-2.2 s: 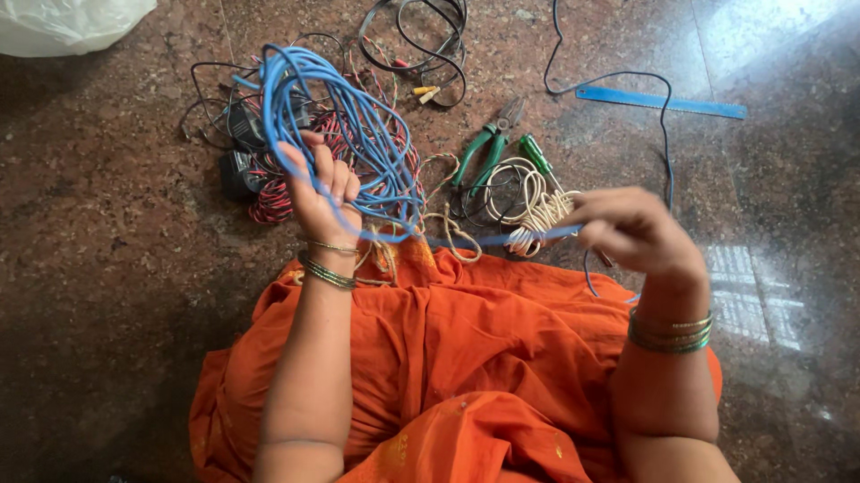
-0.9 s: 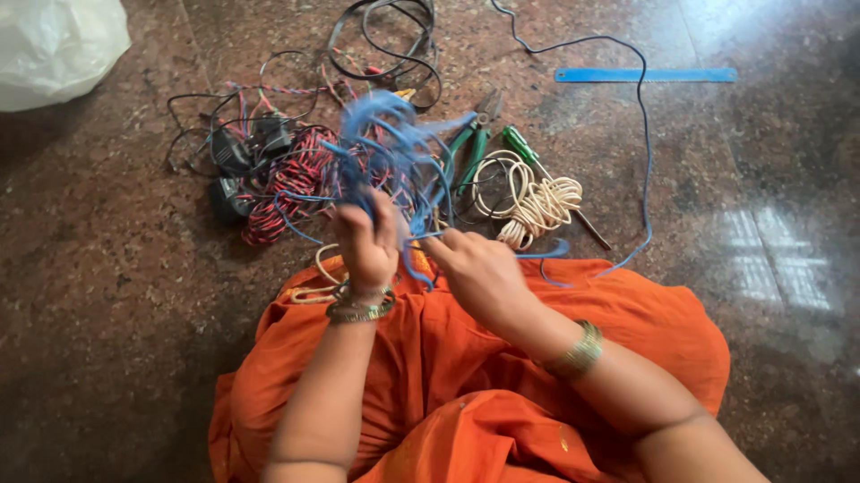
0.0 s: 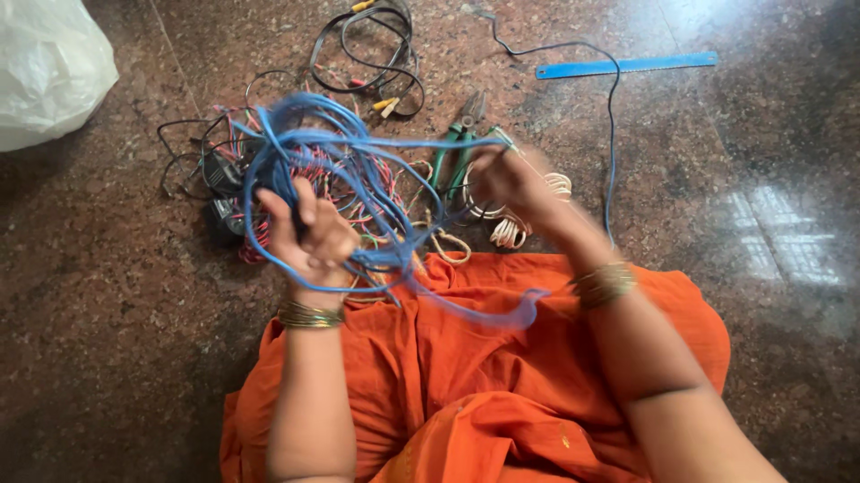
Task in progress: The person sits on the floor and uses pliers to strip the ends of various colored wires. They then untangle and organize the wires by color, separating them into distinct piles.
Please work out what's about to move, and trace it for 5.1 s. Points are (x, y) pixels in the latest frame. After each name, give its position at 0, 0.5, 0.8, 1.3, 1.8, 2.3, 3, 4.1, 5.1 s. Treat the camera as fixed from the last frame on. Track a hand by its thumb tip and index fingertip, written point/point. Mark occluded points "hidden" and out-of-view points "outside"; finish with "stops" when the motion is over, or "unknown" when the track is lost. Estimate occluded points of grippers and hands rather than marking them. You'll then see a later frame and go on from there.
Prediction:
coiled blue wire: (329, 181) (344, 185) (358, 186) (367, 213) (330, 196) (347, 188) (360, 157) (359, 160) (395, 189)
left hand: (264, 190)/(307, 215) (283, 190)/(331, 210) (295, 190)/(340, 213) (336, 221)/(347, 236) (298, 197)/(318, 219) (311, 193)/(334, 215) (385, 190)/(374, 187) (378, 202)/(381, 197) (365, 208)/(395, 210)
right hand: (490, 158)/(482, 157) (533, 126)/(561, 79) (458, 165)/(445, 186) (641, 57)/(627, 67) (674, 66)/(667, 73) (456, 187)/(450, 170) (422, 224)/(433, 218) (437, 240)/(432, 222) (465, 177)/(455, 186)

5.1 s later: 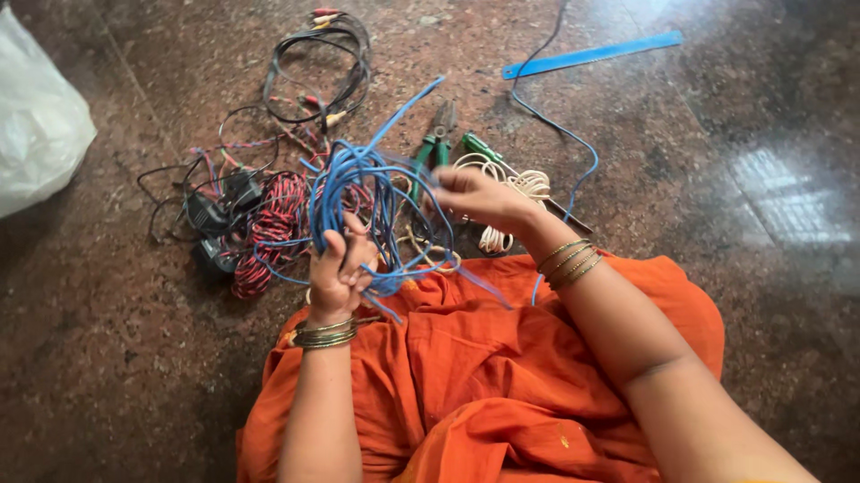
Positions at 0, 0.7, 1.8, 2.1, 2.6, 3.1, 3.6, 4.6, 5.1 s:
coiled blue wire: (363, 208) (289, 219) (298, 216) (323, 220) (349, 224) (262, 232) (373, 238) (363, 209) (366, 209)
left hand: (331, 232)/(364, 229) (250, 220)/(276, 232) (257, 221)/(294, 232) (283, 219)/(320, 234) (328, 222)/(356, 244) (236, 226)/(270, 237) (333, 261)/(373, 277) (332, 219)/(348, 215) (338, 228)/(343, 218)
right hand: (432, 186)/(425, 196) (602, 70)/(622, 33) (630, 54)/(620, 62) (518, 127)/(517, 73) (457, 179)/(443, 178) (712, 46)/(721, 14) (416, 214)/(401, 190) (413, 250)/(403, 234) (425, 207)/(426, 201)

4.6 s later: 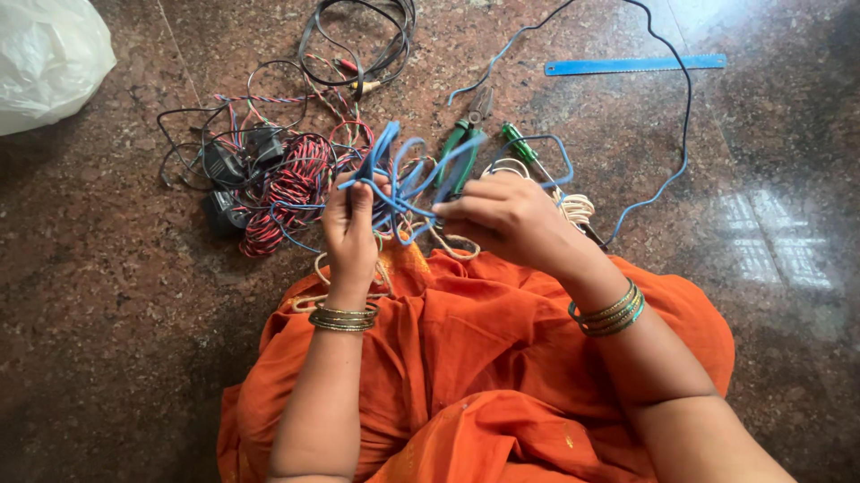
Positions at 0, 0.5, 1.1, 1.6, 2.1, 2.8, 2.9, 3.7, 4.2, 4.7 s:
coiled blue wire: (400, 181) (404, 182) (404, 184) (413, 197) (438, 216) (402, 202) (403, 202) (428, 193) (425, 194) (418, 200)
left hand: (365, 187)/(380, 185) (370, 197)/(376, 188) (353, 189)/(367, 189) (368, 189)/(388, 183) (395, 197)/(406, 193) (333, 175)/(373, 174) (329, 175)/(371, 172) (404, 213)/(413, 192) (421, 216)/(415, 196) (375, 190)/(391, 184)
right hand: (449, 231)/(443, 213) (469, 189)/(470, 182) (521, 133)/(527, 130) (492, 165)/(494, 155) (478, 184)/(470, 175) (520, 140)/(518, 130) (507, 159)/(508, 154) (460, 199)/(461, 184) (470, 198)/(466, 186) (470, 192)/(465, 192)

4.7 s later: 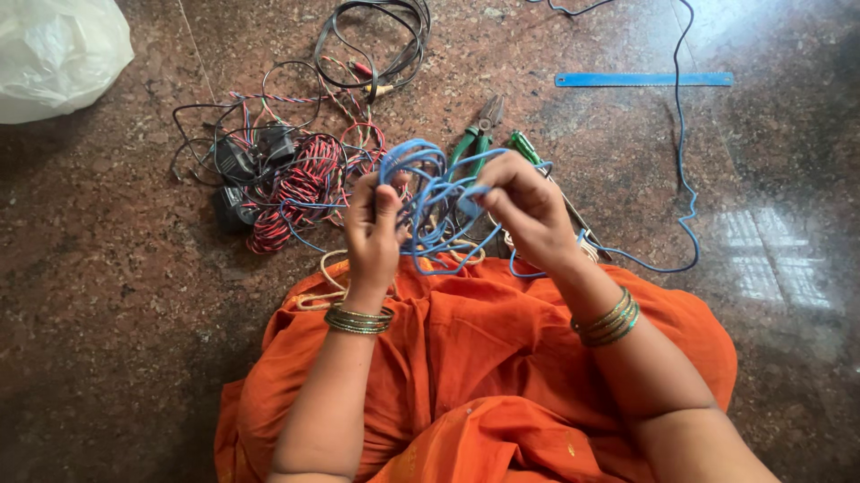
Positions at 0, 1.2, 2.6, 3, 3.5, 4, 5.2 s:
coiled blue wire: (430, 201) (422, 214) (475, 209) (460, 210) (471, 203) (450, 204) (450, 184)
left hand: (387, 190)/(403, 185) (367, 179)/(390, 186) (431, 213)/(438, 202) (398, 196)/(402, 190) (403, 179)/(403, 177) (287, 171)/(309, 177) (450, 205)/(450, 200)
right hand: (483, 196)/(478, 196) (458, 232)/(448, 221) (456, 217)/(450, 207) (455, 215)/(421, 203) (485, 179)/(440, 227) (459, 199)/(453, 262) (487, 175)/(454, 213)

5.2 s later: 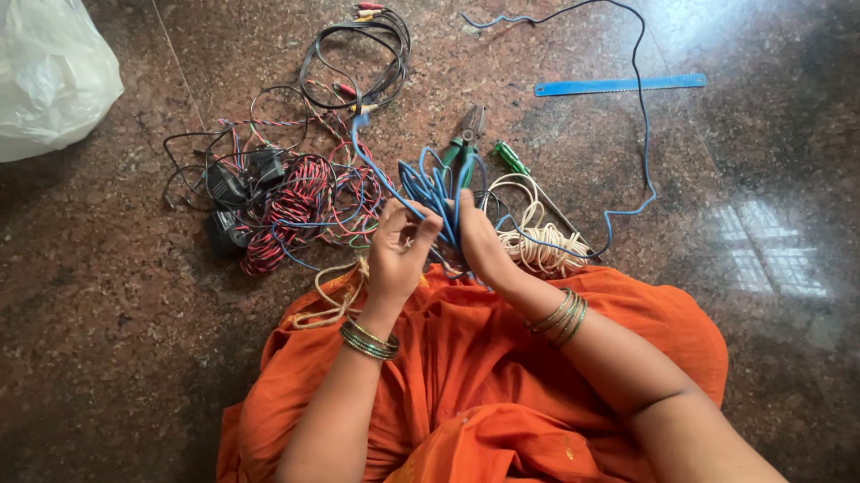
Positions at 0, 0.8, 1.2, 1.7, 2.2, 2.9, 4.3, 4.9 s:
coiled blue wire: (433, 199) (553, 182) (553, 147) (794, 125) (649, 121) (618, 175) (513, 277) (442, 415)
left hand: (432, 219)/(433, 214) (169, 208)/(204, 200) (113, 249)/(139, 225) (130, 257)/(144, 237) (246, 237)/(262, 241) (555, 208)/(540, 166) (283, 302)/(275, 288) (428, 389)/(392, 388)
right hand: (468, 188)/(439, 227) (571, 174)/(568, 193) (578, 140)/(567, 151) outside/(857, 125) (742, 54)/(698, 79) (716, 159)/(685, 208) (582, 292)/(568, 300) (487, 413)/(463, 410)

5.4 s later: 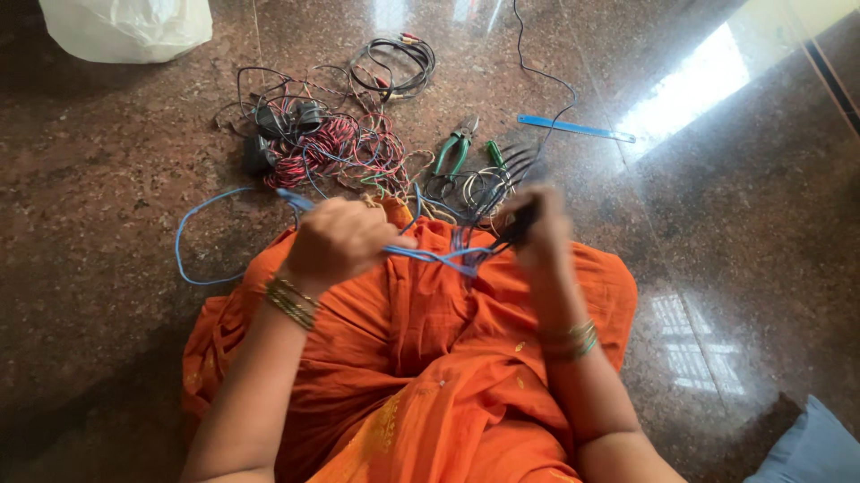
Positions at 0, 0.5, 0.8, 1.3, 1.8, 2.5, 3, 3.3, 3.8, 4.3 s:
coiled blue wire: (484, 235) (569, 106) (449, 192) (462, 204) stops
left hand: (396, 231)/(373, 237) (319, 135)/(314, 121) (412, 227)/(404, 219) (427, 260)/(416, 255) (435, 241)/(412, 248) (461, 235)/(460, 230) (470, 247)/(461, 229) (461, 247)/(457, 237) (440, 264)/(436, 243) (450, 273)/(436, 249)
right hand: (542, 186)/(535, 197) (652, 96)/(616, 93) (533, 163)/(515, 169) (523, 192)/(516, 192) (522, 191)/(515, 192) (501, 189)/(500, 192) (475, 143)/(476, 139) (496, 169)/(496, 167) (522, 190)/(517, 189) (522, 181)/(515, 179)

